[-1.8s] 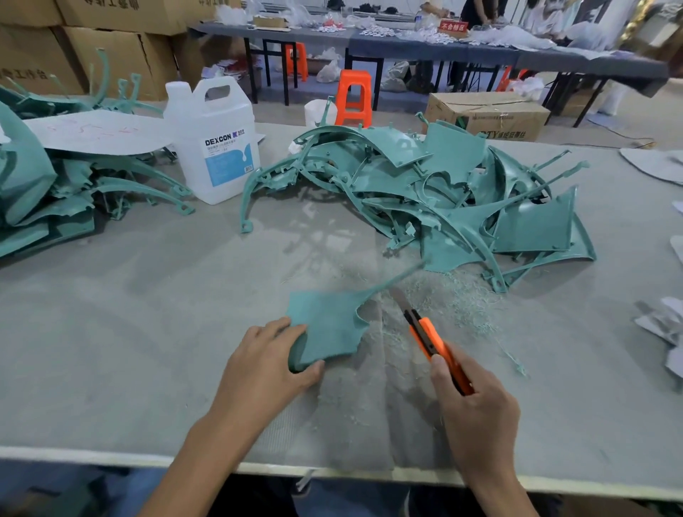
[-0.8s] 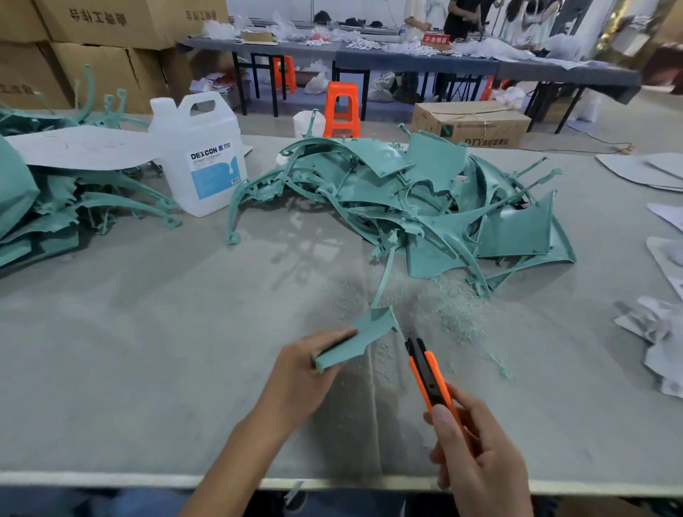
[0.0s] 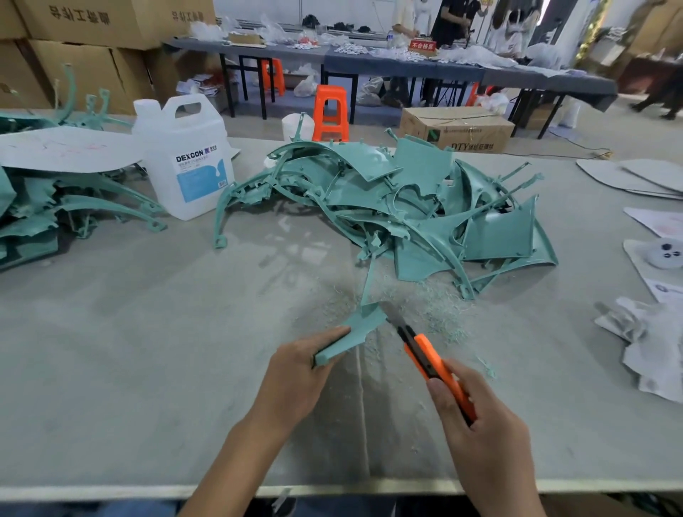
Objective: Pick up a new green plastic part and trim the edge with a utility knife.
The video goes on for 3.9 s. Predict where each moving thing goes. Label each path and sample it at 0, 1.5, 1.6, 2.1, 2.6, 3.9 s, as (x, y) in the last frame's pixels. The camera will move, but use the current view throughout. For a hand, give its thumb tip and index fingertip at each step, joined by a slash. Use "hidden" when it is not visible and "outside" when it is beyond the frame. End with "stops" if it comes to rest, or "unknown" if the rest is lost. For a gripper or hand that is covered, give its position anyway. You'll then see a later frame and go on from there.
green plastic part: (356, 329) (365, 330) (363, 332) (365, 333) (236, 265) (287, 315)
orange and black utility knife: (429, 362) (396, 405) (430, 384) (447, 368) (460, 367) (320, 381)
left hand: (342, 348)/(349, 323) (334, 357)/(351, 322) (337, 352)/(351, 318) (336, 356)/(353, 324) (228, 298)/(176, 201) (278, 299)/(298, 270)
right hand: (430, 393)/(436, 364) (398, 439)/(402, 402) (427, 414)/(425, 395) (451, 396)/(445, 377) (473, 391)/(465, 373) (313, 403)/(302, 392)

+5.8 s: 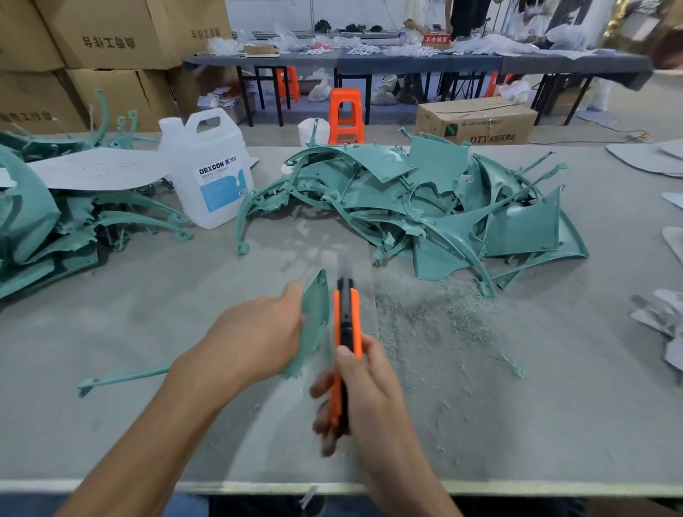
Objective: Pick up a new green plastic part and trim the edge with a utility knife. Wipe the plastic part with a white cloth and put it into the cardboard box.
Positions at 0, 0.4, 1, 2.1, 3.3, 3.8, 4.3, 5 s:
green plastic part: (312, 320) (313, 294) (278, 345) (277, 354) (309, 306) (297, 310) (324, 369) (350, 406)
orange and black utility knife: (347, 333) (443, 368) stops
white cloth: (663, 323) (663, 323) (657, 313) (516, 306) (328, 349) (333, 331) (340, 321) (327, 295)
left hand: (300, 309)/(286, 311) (289, 306)/(287, 306) (230, 360)/(253, 330) (249, 356)/(237, 321) (320, 312)/(353, 298) (289, 315)/(348, 308) (369, 419)/(372, 359) (371, 429)/(343, 315)
right hand: (334, 351)/(326, 343) (485, 356)/(502, 334) (634, 342)/(644, 355) (496, 316)/(509, 301) (316, 376)/(311, 320) (317, 354)/(310, 329) (356, 302)/(359, 322) (323, 281)/(342, 290)

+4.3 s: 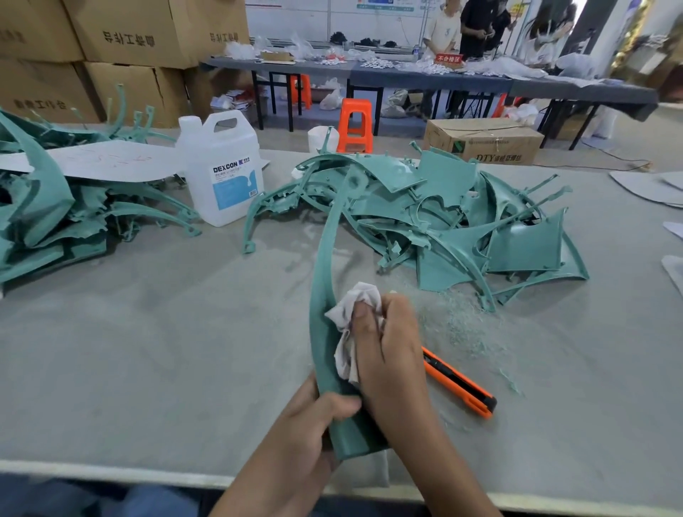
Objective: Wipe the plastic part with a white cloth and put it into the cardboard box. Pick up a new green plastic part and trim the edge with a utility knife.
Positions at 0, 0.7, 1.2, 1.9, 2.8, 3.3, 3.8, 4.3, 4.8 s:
green plastic part: (329, 368) (353, 406) (327, 373) hidden hidden outside hidden hidden hidden
green plastic part: hidden hidden hidden hidden hidden hidden hidden (370, 245) (329, 268)
orange and black utility knife: (449, 377) (449, 377) (449, 377) (449, 377) hidden hidden hidden (445, 358) (443, 357)
white cloth: (352, 320) (345, 294) (411, 277) (298, 372) hidden hidden (605, 320) stops
left hand: (371, 419)/(376, 362) (372, 430)/(351, 316) (293, 381)/(275, 317) unknown
right hand: (363, 304)/(365, 325) (335, 282)/(353, 292) (444, 249)/(428, 266) (296, 378)/(282, 368) unknown

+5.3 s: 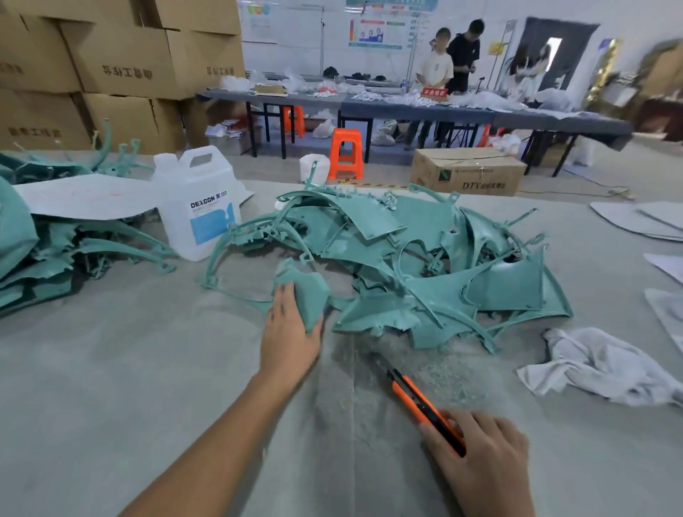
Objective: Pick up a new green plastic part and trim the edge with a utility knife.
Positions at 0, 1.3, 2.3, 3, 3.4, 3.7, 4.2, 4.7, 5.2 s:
green plastic part: (306, 295) (238, 408) (280, 423) (295, 414) (293, 416) (291, 418) (291, 416) (278, 423) (279, 424)
orange and black utility knife: (419, 406) (421, 307) (343, 464) (378, 416) (365, 445) (343, 446) (390, 421) (387, 429) (396, 418)
left hand: (323, 314)/(286, 282) (238, 426)/(234, 405) (301, 430)/(298, 413) (298, 435)/(300, 424) (296, 434)/(298, 431) (296, 435)/(300, 428) (296, 436)/(295, 419) (282, 442)/(285, 409) (283, 446)/(286, 410)
right hand: (429, 428)/(442, 425) (425, 319)/(434, 308) (352, 508)/(349, 428) (386, 451)/(375, 386) (359, 487)/(359, 418) (351, 500)/(354, 422) (397, 457)/(396, 397) (398, 441)/(381, 422) (406, 439)/(391, 412)

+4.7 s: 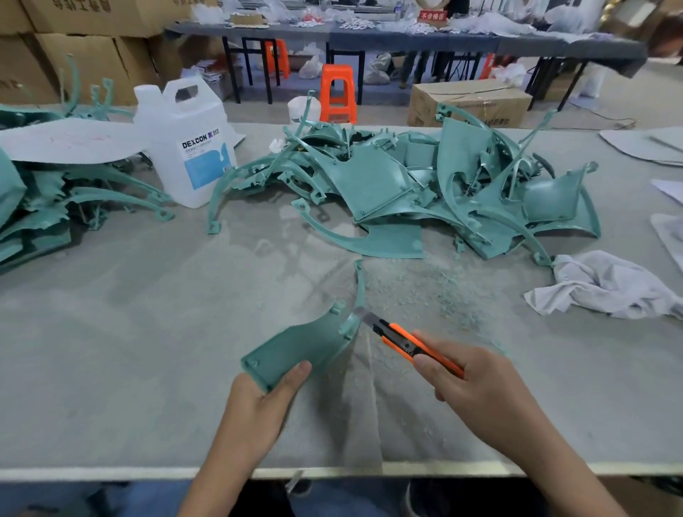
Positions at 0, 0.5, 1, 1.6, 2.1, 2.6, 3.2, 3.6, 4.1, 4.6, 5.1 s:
green plastic part: (301, 348) (301, 348) (309, 392) (304, 335) (303, 339) (299, 347) (299, 348) (301, 347) (302, 348) (316, 355) (319, 356)
orange and black utility knife: (408, 343) (415, 335) (434, 340) (385, 361) (385, 364) (386, 366) (382, 366) (381, 360) (377, 364) (382, 353) (375, 353)
left hand: (307, 363)/(306, 334) (308, 366)/(307, 336) (287, 472)/(302, 382) (339, 366)/(293, 330) (328, 375)/(287, 322) (319, 394)/(286, 345) (319, 395)/(285, 354) (320, 393)/(285, 354) (323, 386)/(293, 340) (346, 388)/(311, 328) (345, 386)/(310, 326)
right hand: (418, 354)/(402, 338) (425, 353)/(410, 330) (438, 362)/(435, 346) (395, 379)/(392, 356) (399, 384)/(397, 364) (395, 383)/(393, 369) (393, 382)/(391, 369) (392, 379)/(390, 365) (390, 379)/(390, 367) (381, 375)/(383, 355) (378, 371)/(372, 333)

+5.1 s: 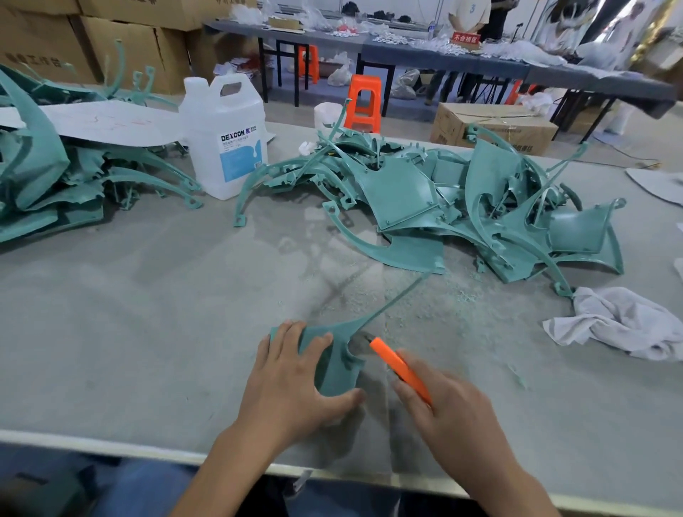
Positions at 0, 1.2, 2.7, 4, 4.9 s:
green plastic part: (336, 359) (337, 360) (214, 308) (229, 298) (300, 338)
orange and black utility knife: (395, 362) (461, 321) (483, 348) (419, 338) (427, 335)
left hand: (361, 392)/(329, 328) (364, 390)/(331, 329) (362, 314)/(358, 312) (337, 320)/(347, 314) (264, 215)/(280, 217)
right hand: (397, 381)/(393, 342) (460, 338)/(463, 310) (476, 371)/(479, 365) (418, 361)/(425, 339) (431, 353)/(436, 331)

